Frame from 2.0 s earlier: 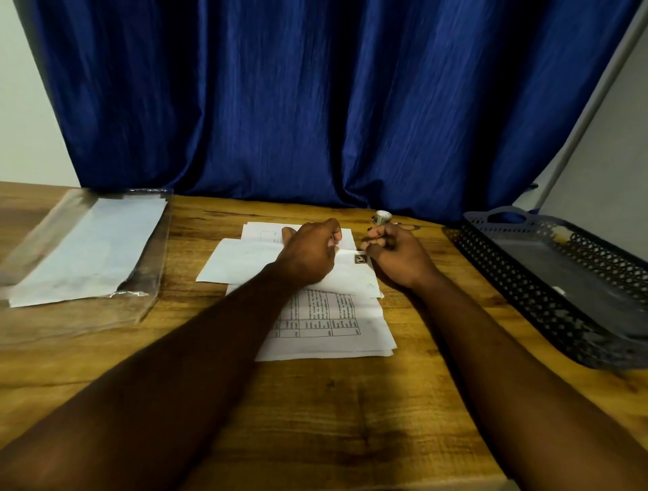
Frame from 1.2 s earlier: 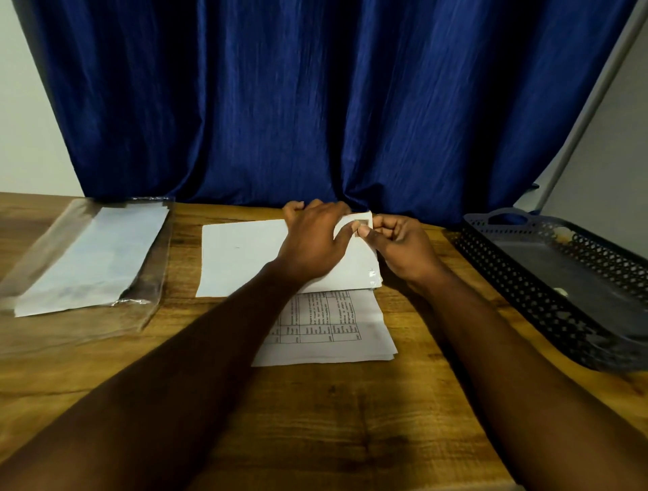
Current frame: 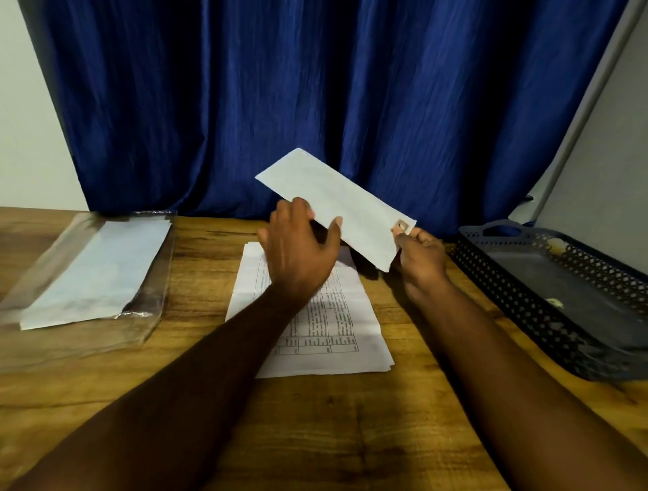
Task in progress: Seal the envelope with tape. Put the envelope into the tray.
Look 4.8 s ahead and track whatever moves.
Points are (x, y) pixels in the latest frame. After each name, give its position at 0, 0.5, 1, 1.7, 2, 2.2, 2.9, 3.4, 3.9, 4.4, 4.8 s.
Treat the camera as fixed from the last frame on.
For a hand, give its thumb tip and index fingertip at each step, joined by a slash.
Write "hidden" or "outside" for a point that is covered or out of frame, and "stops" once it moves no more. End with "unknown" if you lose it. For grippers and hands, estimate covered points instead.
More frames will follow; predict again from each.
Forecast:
white envelope with stamp: (336, 205) (310, 194) (339, 213) (537, 236) (564, 286) (553, 293) (560, 294) stops
paper sheet with printed table: (317, 306) (317, 306) (317, 306) (317, 306) (317, 306) (317, 306) (317, 306) (317, 306) (310, 310) (295, 302) (298, 305)
left hand: (339, 216)/(316, 216) (350, 256)/(340, 239) (358, 246)/(346, 238) (379, 296)/(366, 283) (381, 296)/(367, 279) (425, 304)/(404, 290) (495, 317)/(470, 296) (445, 280)/(423, 266) (298, 265)/(275, 250) (293, 264)/(269, 236) (289, 261)/(265, 233)
right hand: (392, 229)/(393, 229) (370, 231)/(366, 228) (370, 232)/(370, 230) (587, 262)/(588, 262) (618, 308)/(618, 312) (609, 308)/(614, 303) (612, 317)/(621, 303) (461, 247)/(457, 246) (333, 269)/(342, 258) (322, 260)/(333, 252) (320, 264)/(334, 252)

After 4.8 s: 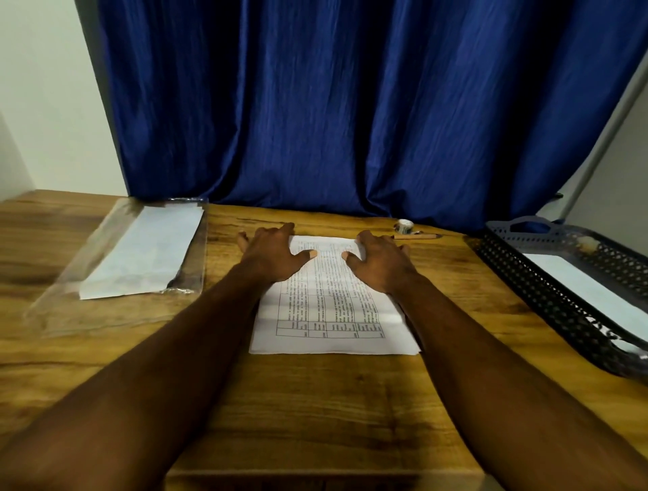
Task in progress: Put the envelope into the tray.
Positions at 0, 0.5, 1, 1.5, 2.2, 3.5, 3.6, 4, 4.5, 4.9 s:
paper sheet with printed table: (330, 288) (327, 288) (326, 286) (328, 290) (330, 289) (330, 271) (328, 272) (310, 276) (330, 274) (329, 262)
left hand: (315, 248)/(292, 222) (309, 250)/(297, 220) (309, 251)/(308, 235) (307, 263)/(302, 261) (307, 258)/(305, 244) (300, 261)/(308, 258) (304, 264)/(309, 261) (299, 255)/(306, 262) (316, 268)/(310, 241) (320, 272)/(311, 224)
right hand: (345, 253)/(358, 242) (346, 253)/(358, 225) (347, 253)/(343, 222) (356, 262)/(344, 251) (363, 256)/(371, 240) (361, 264)/(345, 253) (348, 265)/(346, 261) (313, 261)/(316, 245) (352, 262)/(366, 242) (337, 271)/(349, 231)

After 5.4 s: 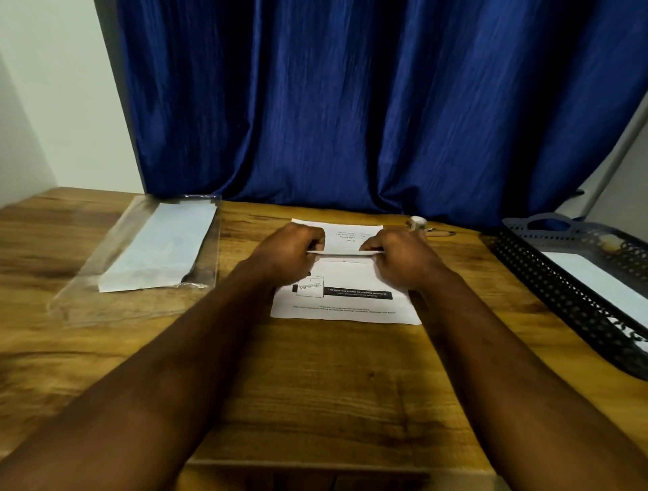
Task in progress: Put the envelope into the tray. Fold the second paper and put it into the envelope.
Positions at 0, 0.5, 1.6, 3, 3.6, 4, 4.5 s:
paper sheet with printed table: (344, 253) (326, 258) (351, 256) (312, 263) stops
plain white envelope: (163, 245) (163, 245) (163, 245) (163, 245) (149, 238) (146, 249) (128, 245)
left hand: (316, 254)/(321, 251) (319, 249)/(317, 251) (333, 247)/(322, 226) (141, 259)/(152, 255) (144, 252)/(155, 248) (139, 247)/(155, 243) (128, 271)/(131, 261)
right hand: (377, 254)/(359, 245) (329, 254)/(331, 235) (375, 240)/(389, 239) (167, 288)/(153, 273) (184, 279)/(172, 263) (171, 254)/(170, 242) (147, 213)/(140, 208)

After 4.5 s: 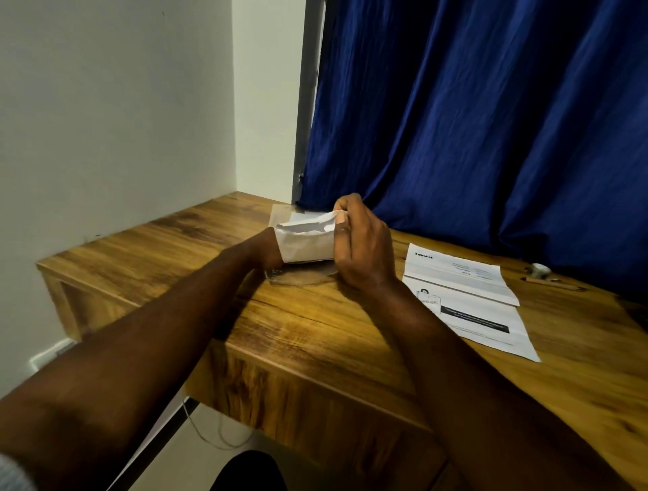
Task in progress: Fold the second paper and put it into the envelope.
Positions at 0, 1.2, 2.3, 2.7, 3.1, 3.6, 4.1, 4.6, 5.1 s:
paper sheet with printed table: (461, 276) (461, 276) (461, 276) (461, 276) (498, 275) (507, 271) (512, 251) (517, 265) (513, 266)
plain white envelope: (307, 238) (423, 227) (409, 260) (391, 269) (385, 270) (385, 270) (381, 271) (376, 275) (380, 277)
left hand: (291, 258)/(294, 251) (384, 210)/(376, 218) (467, 288)/(458, 232) (452, 298)/(444, 247) (449, 302)/(438, 251) (450, 297)/(437, 251) (447, 287)/(432, 249) (433, 274)/(428, 255) (435, 277)/(431, 261)
right hand: (341, 218)/(334, 214) (510, 228)/(510, 219) (481, 256)/(469, 255) (497, 264)/(490, 257) (462, 290)/(468, 265) (466, 296)/(477, 266) (484, 268)/(506, 264) (495, 280)/(502, 270) (490, 282)/(491, 275)

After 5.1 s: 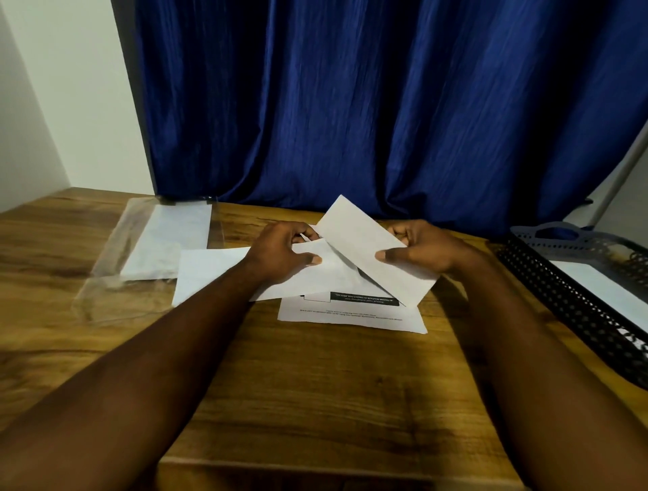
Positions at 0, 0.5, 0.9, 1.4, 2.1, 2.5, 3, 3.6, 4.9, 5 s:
paper sheet with printed table: (375, 249) (377, 241) (393, 259) (389, 272) (379, 282) (370, 263) (362, 258) (364, 256) hidden hidden
left hand: (324, 259)/(317, 242) (318, 249)/(317, 235) (315, 245)/(314, 229) (323, 251)/(323, 241) (330, 242)/(329, 257) (312, 224)/(314, 233) (312, 227)/(315, 235) (311, 222)/(314, 228) (318, 226)/(321, 231) (319, 224)/(321, 232)
right hand: (377, 255)/(378, 246) (368, 239)/(375, 232) (385, 262)/(393, 248) (381, 279)/(377, 272) (353, 265)/(358, 258) (396, 249)/(383, 245) (377, 240)/(378, 231) (380, 238)/(378, 238) (335, 249)/(352, 235) (338, 252)/(348, 240)

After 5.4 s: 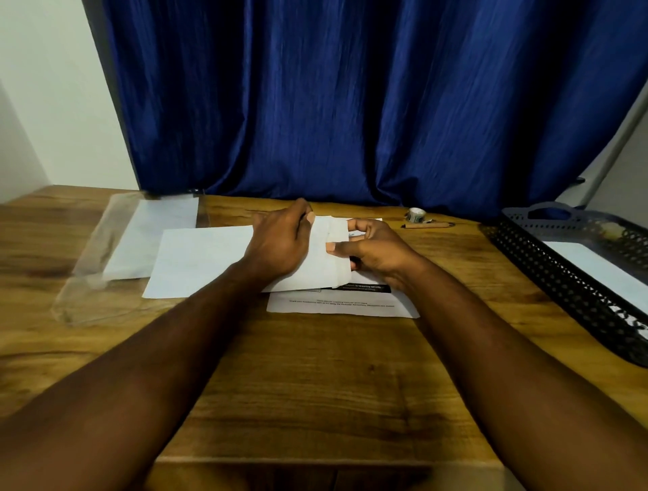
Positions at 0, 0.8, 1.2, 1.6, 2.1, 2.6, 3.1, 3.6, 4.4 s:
plain white envelope: (249, 259) (261, 266) (260, 268) (260, 267) (261, 269) (260, 269) (259, 263) (267, 220) (301, 274)
left hand: (309, 211)/(309, 224) (345, 271)/(342, 246) (346, 273)/(335, 234) (347, 287)/(334, 244) (349, 283)/(336, 244) (335, 280)/(326, 254) (326, 278)/(329, 260) (320, 211)/(310, 200) (352, 275)/(350, 249)
right hand: (325, 252)/(333, 231) (352, 245)/(358, 240) (344, 256)/(344, 235) (338, 253)/(346, 234) (346, 283)/(339, 247) (341, 276)/(334, 256) (345, 257)/(332, 255) (354, 230)/(357, 244) (368, 259)/(373, 251)

